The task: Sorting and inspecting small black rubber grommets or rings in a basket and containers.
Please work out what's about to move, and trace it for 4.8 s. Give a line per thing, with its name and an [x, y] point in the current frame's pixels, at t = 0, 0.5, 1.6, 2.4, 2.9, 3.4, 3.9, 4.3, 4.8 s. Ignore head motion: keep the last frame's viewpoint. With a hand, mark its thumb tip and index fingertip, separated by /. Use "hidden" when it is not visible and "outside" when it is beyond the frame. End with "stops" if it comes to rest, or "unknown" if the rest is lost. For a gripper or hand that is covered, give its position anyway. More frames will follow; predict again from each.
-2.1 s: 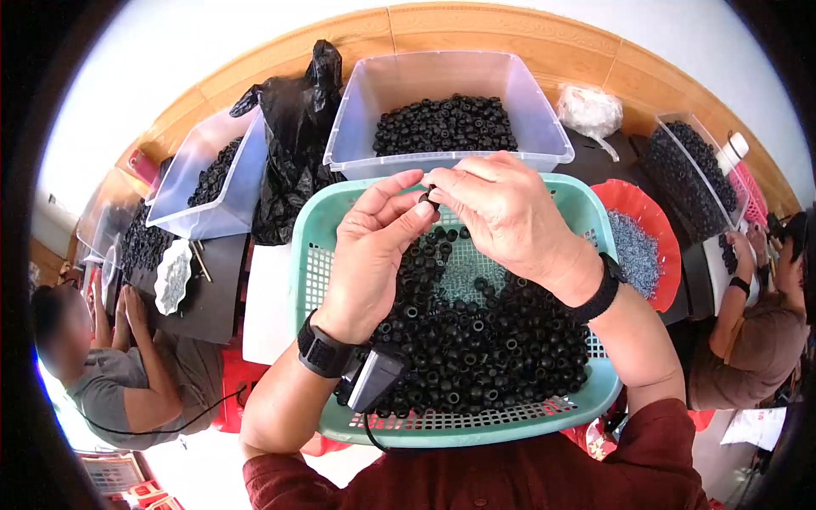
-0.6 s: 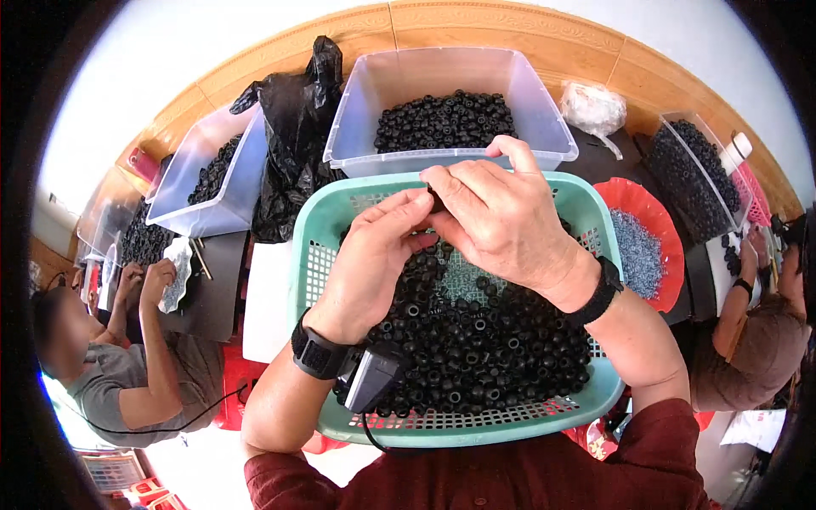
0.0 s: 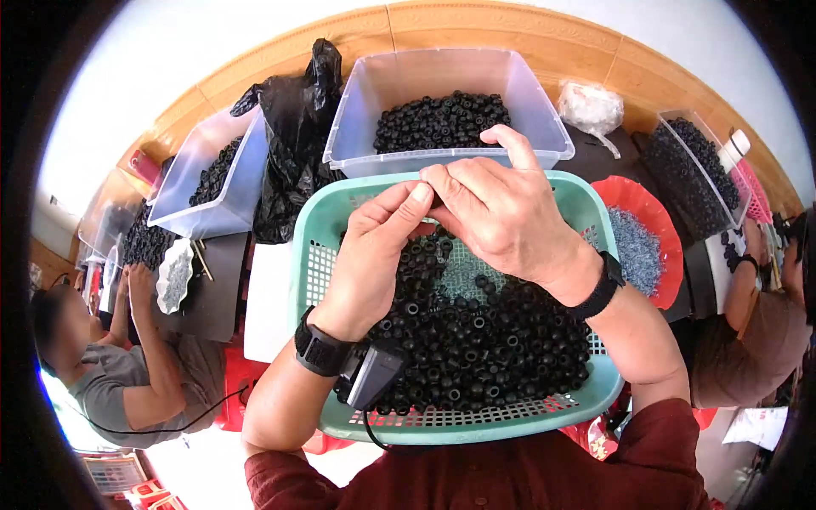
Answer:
black rubber grommet: [435, 199] [413, 183] [443, 200] [504, 83] hidden hidden hidden hidden hidden
black rubber grommet: hidden hidden hidden hidden hidden [432, 216] [405, 182] [415, 190] [411, 192]
left hand: [424, 192]/[447, 184] [409, 182]/[436, 176] [436, 199]/[454, 170] [412, 168]/[420, 151] unknown
right hand: [447, 204]/[438, 172] [434, 201]/[436, 154] [447, 173]/[472, 229] [509, 97]/[481, 148] [449, 232]/[452, 239] [443, 230]/[440, 214] [441, 223]/[444, 225] [457, 243]/[453, 245] [453, 249]/[452, 249]

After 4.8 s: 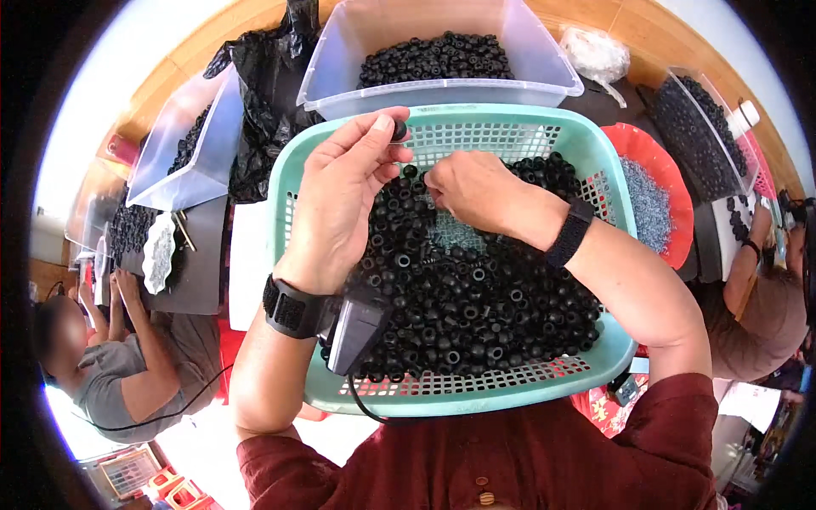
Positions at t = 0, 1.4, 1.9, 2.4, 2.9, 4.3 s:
black rubber grommet: [398, 129] [398, 130] [405, 132] [404, 134] [412, 141] [407, 123]
small metal pin: hidden hidden [411, 164] [419, 111] [419, 126] [430, 95]
left hand: [386, 120]/[406, 115] [381, 120]/[404, 115] [392, 126]/[408, 115] [394, 138]/[404, 114] [406, 141]/[406, 112] [387, 125]/[404, 104]
right hand: [447, 196]/[446, 196] [428, 184]/[437, 181] [426, 172]/[431, 169] [437, 122]/[440, 116] [431, 130]/[426, 122] [442, 103]/[438, 89]

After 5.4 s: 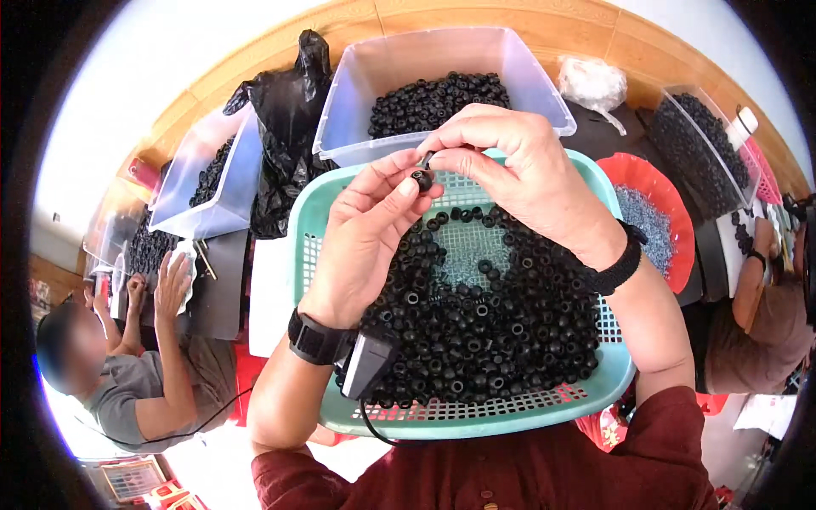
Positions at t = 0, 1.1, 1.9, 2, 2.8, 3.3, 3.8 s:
left hand: [407, 180]/[417, 159] [401, 182]/[404, 159] [387, 177]/[412, 173] [388, 176]/[416, 172] [421, 199]/[428, 175] [414, 190]/[426, 174] [396, 185]/[420, 183]
right hand: [441, 160]/[438, 149] [427, 203]/[411, 166] [424, 208]/[417, 171] [426, 208]/[420, 170] [441, 197]/[424, 163] [444, 201]/[428, 165] [437, 209]/[423, 170]

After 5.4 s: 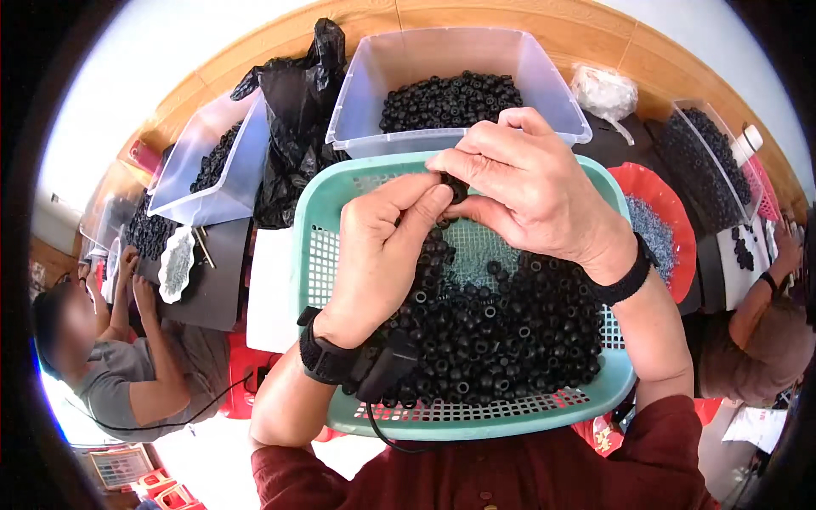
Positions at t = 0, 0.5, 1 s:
left hand: [444, 194]/[441, 201] [446, 201]/[440, 207] [421, 174]/[460, 182]

